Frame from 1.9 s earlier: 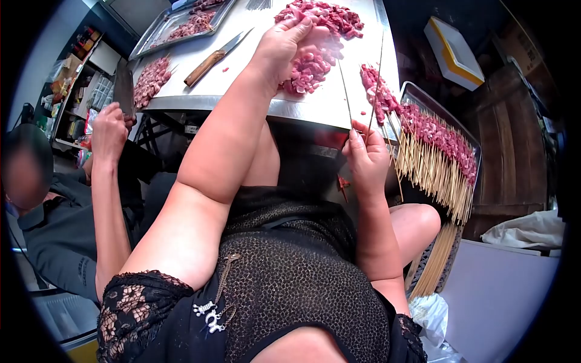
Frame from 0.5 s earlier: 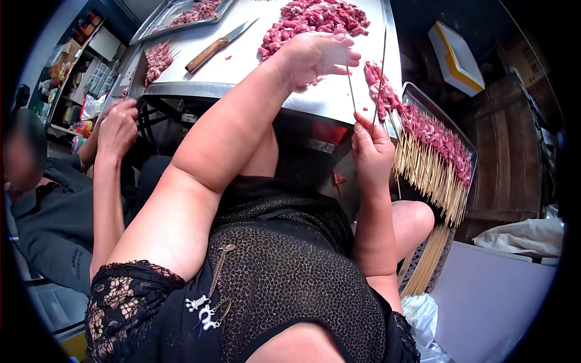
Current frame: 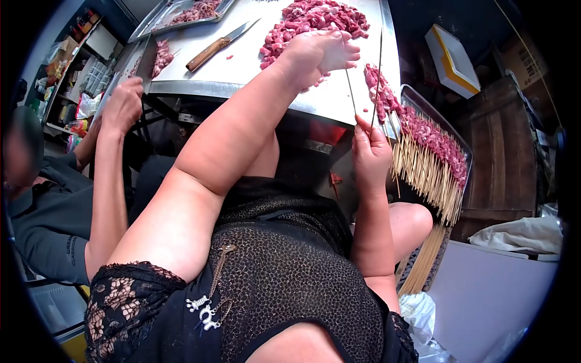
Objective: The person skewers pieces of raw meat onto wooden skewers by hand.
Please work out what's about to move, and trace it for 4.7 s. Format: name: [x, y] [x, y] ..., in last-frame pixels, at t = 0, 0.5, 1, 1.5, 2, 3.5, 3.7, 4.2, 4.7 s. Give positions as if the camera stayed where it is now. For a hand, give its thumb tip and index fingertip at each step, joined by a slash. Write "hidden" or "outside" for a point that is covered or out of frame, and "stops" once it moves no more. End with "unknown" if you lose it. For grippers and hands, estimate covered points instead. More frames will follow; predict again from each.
wooden skewer: [350, 89] [349, 82] [368, 70] [354, 81] [355, 85] [356, 85] [351, 83] stops
wooden skewer: [379, 77] [382, 76] [401, 75] [388, 79] [387, 80] [383, 77] [380, 78] [375, 80] [375, 79]
piece of raw meat: [338, 34] [347, 37] [368, 79] [356, 87] [356, 91] [356, 85] [352, 87] [349, 89] [349, 84]
left hand: [338, 32]/[349, 39] [342, 34]/[356, 40] [352, 52]/[352, 52] [314, 33]/[312, 37] [316, 41]/[310, 44] [344, 40]/[354, 46] [335, 29]/[347, 32] [332, 31]/[344, 37] [340, 38]/[353, 45]
right hand: [357, 128]/[355, 119] [354, 118]/[349, 108] [368, 115]/[365, 103] [361, 123]/[357, 111] [361, 126]/[357, 115] [362, 120]/[358, 109] [361, 124]/[358, 112] [357, 125]/[354, 114] [353, 120]/[350, 108]

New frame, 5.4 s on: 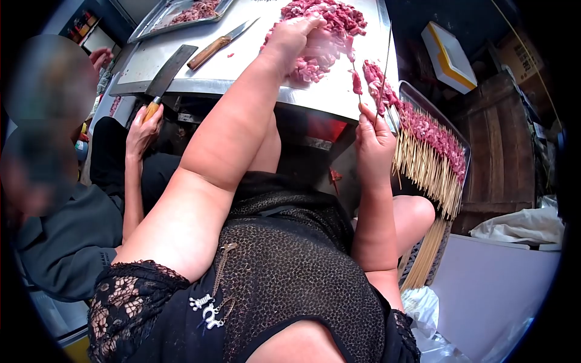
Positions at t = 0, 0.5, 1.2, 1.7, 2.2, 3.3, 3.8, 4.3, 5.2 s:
wooden skewer: [356, 76] [357, 77] [353, 75] [351, 79] [344, 80] [345, 77] [350, 79] [352, 77] [338, 72]
wooden skewer: [385, 73] [387, 78] [384, 76] [383, 77] [374, 75] [376, 73] [374, 70] [384, 71] [370, 68]
piece of raw meat: [357, 83] [358, 84] [355, 83] [353, 86] [346, 85] [346, 84] [352, 83] [353, 80] [338, 78]
piece of raw meat: [350, 52] [352, 49] [348, 50] [347, 54] [338, 56] [339, 55] [343, 57] hidden hidden
piece of raw meat: hidden hidden hidden hidden [329, 25] [327, 22] [334, 28] [344, 31] [329, 25]
left hand: [316, 18]/[327, 25] [314, 18]/[313, 23] [311, 18]/[303, 25] [319, 25]/[320, 29] [330, 24]/[335, 31] [322, 17]/[334, 24] [326, 26]/[339, 31] [335, 30]/[350, 36] [326, 26]/[338, 32]
right hand: [362, 118]/[359, 107] [361, 119]/[356, 108] [362, 117]/[355, 107] [361, 119]/[355, 109] [355, 120]/[350, 109] [353, 118]/[349, 109] [363, 118]/[361, 108] [358, 115]/[352, 105] [345, 111]/[339, 99]

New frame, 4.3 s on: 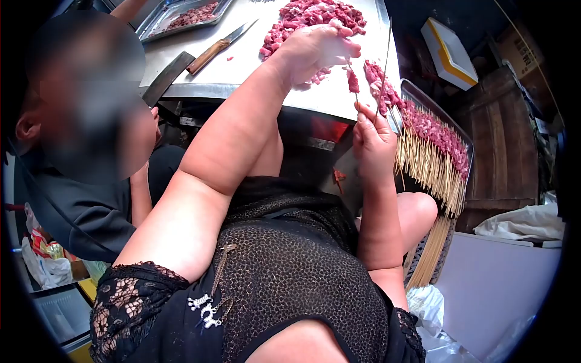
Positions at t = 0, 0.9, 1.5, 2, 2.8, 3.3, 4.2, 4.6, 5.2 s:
wooden skewer: [352, 78] [338, 73] [335, 67] [342, 69] [357, 83] hidden hidden hidden hidden
wooden skewer: [385, 71] [371, 69] [358, 64] [372, 74] [386, 71] [454, 92] [348, 85] [345, 74] [344, 77]
piece of raw meat: [353, 82] [338, 79] [339, 74] [341, 69] [357, 84] hidden hidden hidden hidden
piece of raw meat: [343, 31] [328, 25] [324, 28] [334, 43] [353, 63] hidden hidden hidden hidden
left hand: [334, 31]/[349, 36] [324, 27]/[336, 32] [328, 22]/[337, 31] [315, 14]/[349, 33] [338, 24]/[363, 41] [291, 6]/[293, 1] [301, 16]/[311, 23] [325, 24]/[339, 31] [321, 27]/[334, 30]
right hand: [360, 117]/[353, 107] [346, 113]/[340, 101] [351, 120]/[349, 108] [347, 116]/[345, 102] [359, 129]/[359, 114] [428, 147]/[418, 134] [357, 121]/[355, 107] stops

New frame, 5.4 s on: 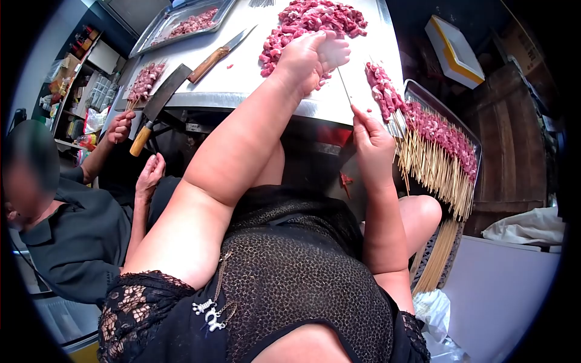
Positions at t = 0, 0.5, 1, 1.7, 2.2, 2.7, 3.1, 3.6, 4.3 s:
wooden skewer: [342, 80] [346, 76] [346, 80] [357, 70] [345, 79] [338, 77] [333, 75] [364, 67] [355, 78]
piece of raw meat: [328, 35] [324, 28] [330, 33] [346, 36] [333, 37] [331, 48] [329, 45] [366, 79] [352, 67]
left hand: [319, 32]/[334, 37] [322, 31]/[332, 31] [327, 33]/[338, 38] [344, 50]/[356, 54] [328, 33]/[339, 37] [324, 39]/[336, 36] [324, 36]/[333, 40] [364, 78]/[383, 91] [317, 31]/[316, 29]
right hand: [356, 120]/[355, 107] [363, 123]/[360, 111] [360, 128]/[360, 116] [365, 121]/[364, 108] [357, 126]/[359, 113] [350, 120]/[349, 107] [340, 120]/[332, 107] [368, 116]/[359, 97] [363, 124]/[355, 116]

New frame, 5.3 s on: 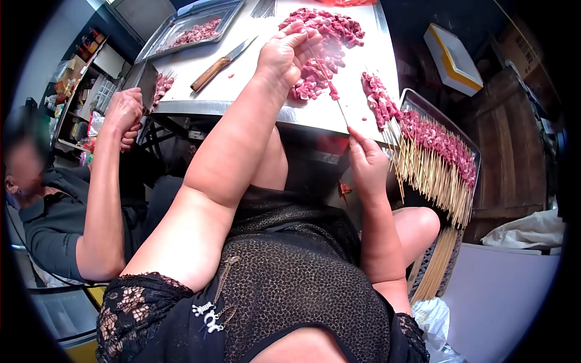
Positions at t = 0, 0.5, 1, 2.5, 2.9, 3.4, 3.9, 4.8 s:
wooden skewer: [336, 97] [334, 98] [337, 97] [337, 97] [345, 88] [366, 75] [342, 89] [341, 91]
piece of raw meat: [333, 91] [331, 90] [334, 90] [334, 89] [344, 78] [367, 65] [341, 81] [339, 84]
piece of raw meat: hidden hidden hidden [313, 31] [341, 50] [365, 49] [338, 63] [337, 66]
left hand: [302, 32]/[301, 26] [297, 33]/[300, 35] [297, 32]/[301, 33] [310, 34]/[322, 37] [333, 47]/[346, 53] [327, 57]/[322, 50] [301, 37]/[303, 31] [302, 28]/[301, 32]
right hand: [352, 141]/[351, 129] [350, 140]/[349, 128] [354, 140]/[353, 127] [351, 140]/[350, 128] [352, 129]/[346, 115] [368, 125]/[364, 112] [351, 134]/[346, 121] [350, 136]/[345, 124]

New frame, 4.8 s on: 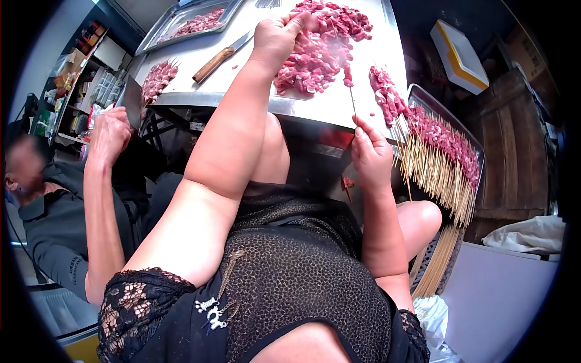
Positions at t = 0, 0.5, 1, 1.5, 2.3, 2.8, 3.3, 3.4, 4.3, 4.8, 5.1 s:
wooden skewer: [350, 84] [347, 86] [351, 84] [339, 92] [341, 92] [343, 91] [345, 88] [345, 86] [344, 85] [347, 83] [344, 87]
piece of raw meat: [348, 77] [345, 78] [349, 77] [336, 85] [339, 85] [340, 83] [343, 78] [343, 78] [342, 78] [345, 75] [340, 79]
piece of raw meat: [346, 59] [342, 61] [346, 60] [330, 70] [333, 70] [335, 68] [339, 63] [340, 62] [338, 63] [342, 61] [336, 64]
piece of raw meat: hidden hidden hidden hidden hidden [314, 21] [320, 23] [322, 23] [324, 26] [336, 35] [331, 53]
left hand: [310, 19]/[308, 23] [310, 27]/[313, 24] [310, 25]/[313, 29] [307, 20]/[314, 24] [310, 23]/[316, 24] [311, 20]/[317, 20] [327, 28]/[335, 28] [331, 31]/[339, 32] [315, 25]/[328, 25] [335, 44]/[349, 40] [306, 16]/[319, 16]

